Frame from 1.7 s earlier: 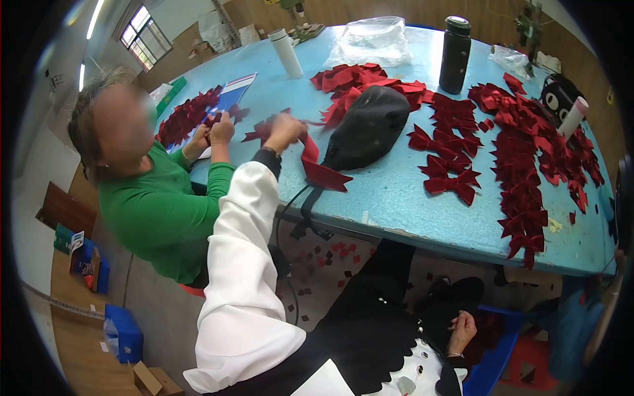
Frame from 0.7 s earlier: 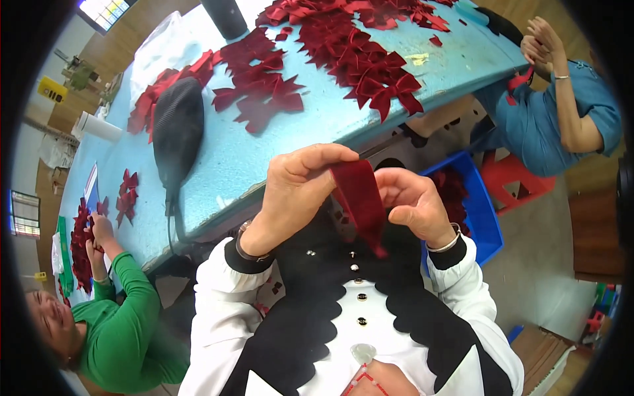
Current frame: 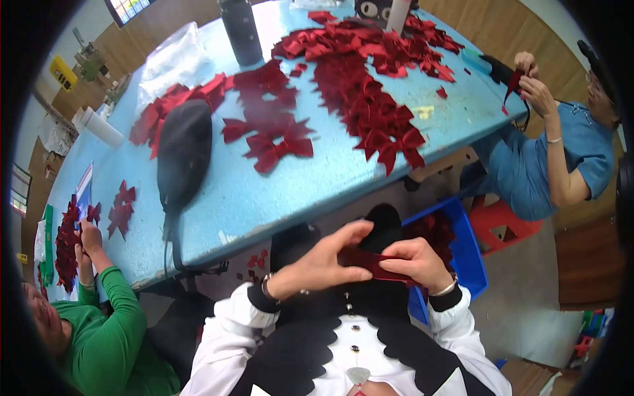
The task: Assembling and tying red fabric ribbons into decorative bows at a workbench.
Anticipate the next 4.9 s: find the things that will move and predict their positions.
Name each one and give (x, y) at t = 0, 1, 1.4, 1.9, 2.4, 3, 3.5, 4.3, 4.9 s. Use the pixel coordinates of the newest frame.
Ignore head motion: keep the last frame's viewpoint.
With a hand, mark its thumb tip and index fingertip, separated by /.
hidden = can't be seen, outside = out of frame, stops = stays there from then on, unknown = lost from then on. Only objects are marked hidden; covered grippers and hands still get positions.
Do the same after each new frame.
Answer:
red velvet ribbon strip: (376, 265) (382, 250) (360, 233) (377, 274) (367, 259) (372, 237) (365, 234) (354, 224) (356, 217)
left hand: (368, 265)/(369, 241) (375, 258)/(383, 255) (363, 233)/(364, 216) (351, 251)/(353, 222) (374, 245)/(382, 238) (366, 223)/(378, 223) (363, 223)/(369, 220) (350, 211)/(356, 206) (352, 225)/(349, 213)
right hand: (387, 264)/(384, 262) (392, 230)/(387, 218) (366, 263)/(358, 261) (378, 271)/(375, 267) (388, 242)/(380, 226) (380, 235)/(373, 228) (378, 232)/(367, 225) (365, 226)/(356, 223) (365, 221)/(361, 223)

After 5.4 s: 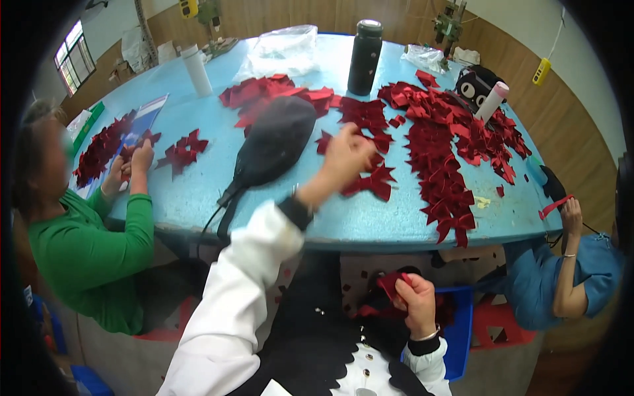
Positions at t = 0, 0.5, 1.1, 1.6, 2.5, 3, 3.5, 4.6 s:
red velvet bow: (365, 142) (365, 142) (364, 146) (375, 149) (389, 138) (388, 142) (388, 142) hidden
left hand: (377, 157)/(371, 144) (380, 234)/(384, 231) (335, 145)/(343, 143) (351, 147)/(355, 146) (378, 141)/(385, 133) (380, 161)/(380, 144) (387, 188)/(391, 164) (377, 291)/(385, 280)
right hand: (398, 285)/(396, 288) (410, 285)/(405, 285) (399, 286)/(395, 287) unknown

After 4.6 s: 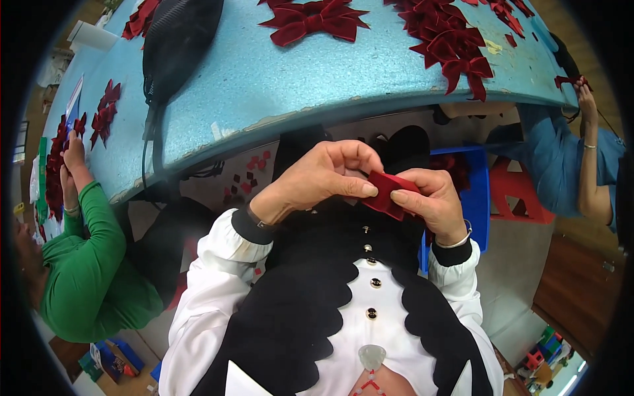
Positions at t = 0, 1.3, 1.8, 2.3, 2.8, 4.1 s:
red velvet ribbon strip: (388, 193) (371, 209) (372, 223) (372, 211) (371, 204) (370, 200)
left hand: (374, 191)/(383, 171) (345, 220)/(346, 210) (344, 230)/(348, 217) (351, 210)/(351, 198) (357, 204)/(357, 191) (360, 188)/(363, 178)
right hand: (395, 193)/(388, 186) (400, 207)/(388, 196) (388, 224)/(375, 205) (375, 228)/(377, 202) (367, 217)/(372, 209) (378, 187)/(383, 201)

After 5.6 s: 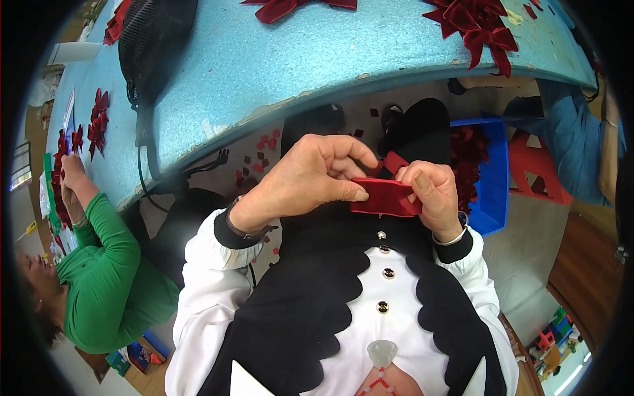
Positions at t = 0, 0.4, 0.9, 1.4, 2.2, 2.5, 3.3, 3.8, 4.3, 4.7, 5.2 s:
red velvet ribbon strip: (384, 196) (387, 195) (394, 197) (402, 201) (364, 191) (375, 169) (412, 187) (405, 190) (399, 191) (396, 190) (398, 176)
left hand: (367, 195)/(370, 175) (377, 195)/(386, 159) (390, 185)/(393, 187) (387, 197)/(388, 192) (82, 140)/(87, 120) (318, 148)/(332, 123) (398, 171)/(401, 167) (387, 180)/(393, 172) (383, 177)/(390, 171) (381, 172)/(391, 166) (382, 151)/(392, 159)
right hand: (413, 176)/(406, 191) (385, 194)/(392, 191) (394, 196)/(395, 188) (398, 182)/(399, 180) (373, 187)/(374, 184) (384, 174)/(385, 165) (434, 195)/(419, 179) (406, 198)/(409, 181) (411, 195)/(409, 181) (402, 197)/(402, 172) (397, 199)/(401, 178)

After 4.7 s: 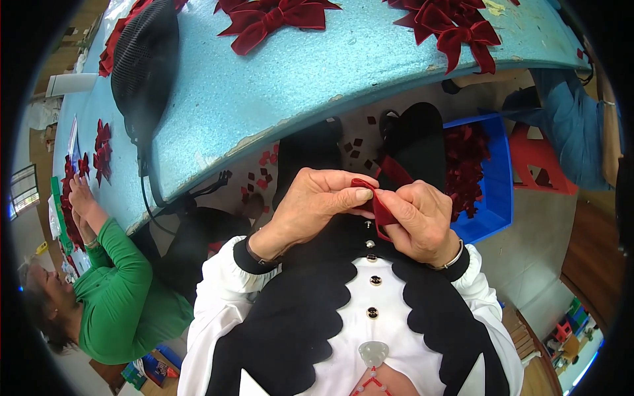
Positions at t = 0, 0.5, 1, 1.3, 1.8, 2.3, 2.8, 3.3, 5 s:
red velvet ribbon strip: (381, 206) (384, 191) (385, 179) (383, 166) (396, 194) (390, 191) (396, 189) (405, 219) (398, 168)
left hand: (364, 189)/(376, 182) (365, 168)/(378, 174) (369, 163)/(379, 169) (368, 152)/(378, 153) (391, 185)/(396, 169) (391, 201)/(394, 183) (389, 185)/(394, 178) (406, 222)/(412, 206) (383, 186)/(371, 172)
right hand: (390, 211)/(384, 189) (384, 213)/(384, 194) (386, 204)/(381, 189) (381, 213)/(379, 199) (416, 191)/(421, 174) (399, 200)/(400, 193) (428, 181)/(417, 178) (401, 174)/(377, 189) (404, 161)/(390, 159)

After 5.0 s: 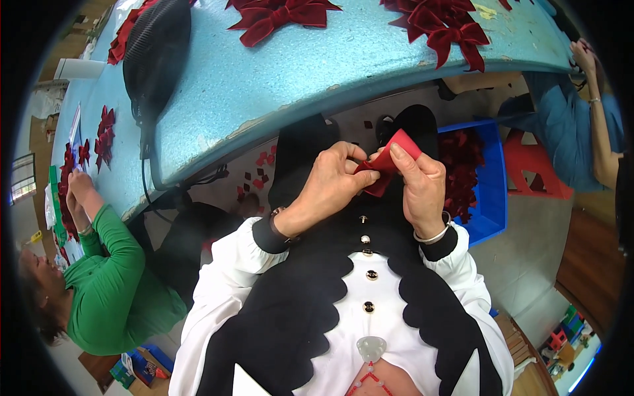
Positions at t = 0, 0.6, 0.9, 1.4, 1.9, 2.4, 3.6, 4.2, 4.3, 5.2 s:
red velvet ribbon strip: (390, 158) (414, 159) (445, 192) (458, 121) (429, 151) (414, 160) (420, 182) (404, 176) (406, 168) (423, 173)
left hand: (376, 177)/(365, 164) (379, 145)/(374, 125) (414, 137)/(413, 116) (451, 100)/(456, 70) (422, 125)/(427, 95) (406, 127)/(412, 110) (393, 132)/(394, 116) (394, 126)/(408, 122) (395, 129)/(409, 125) (399, 153)/(397, 111)
right hand: (396, 150)/(383, 149) (446, 177)/(423, 168) (458, 257)/(443, 232) (422, 206)/(422, 197) (424, 172)/(415, 154) (410, 169)/(398, 154) (427, 155)/(412, 145) (404, 175)/(390, 166) (404, 173)/(391, 164) (440, 140)/(433, 146)

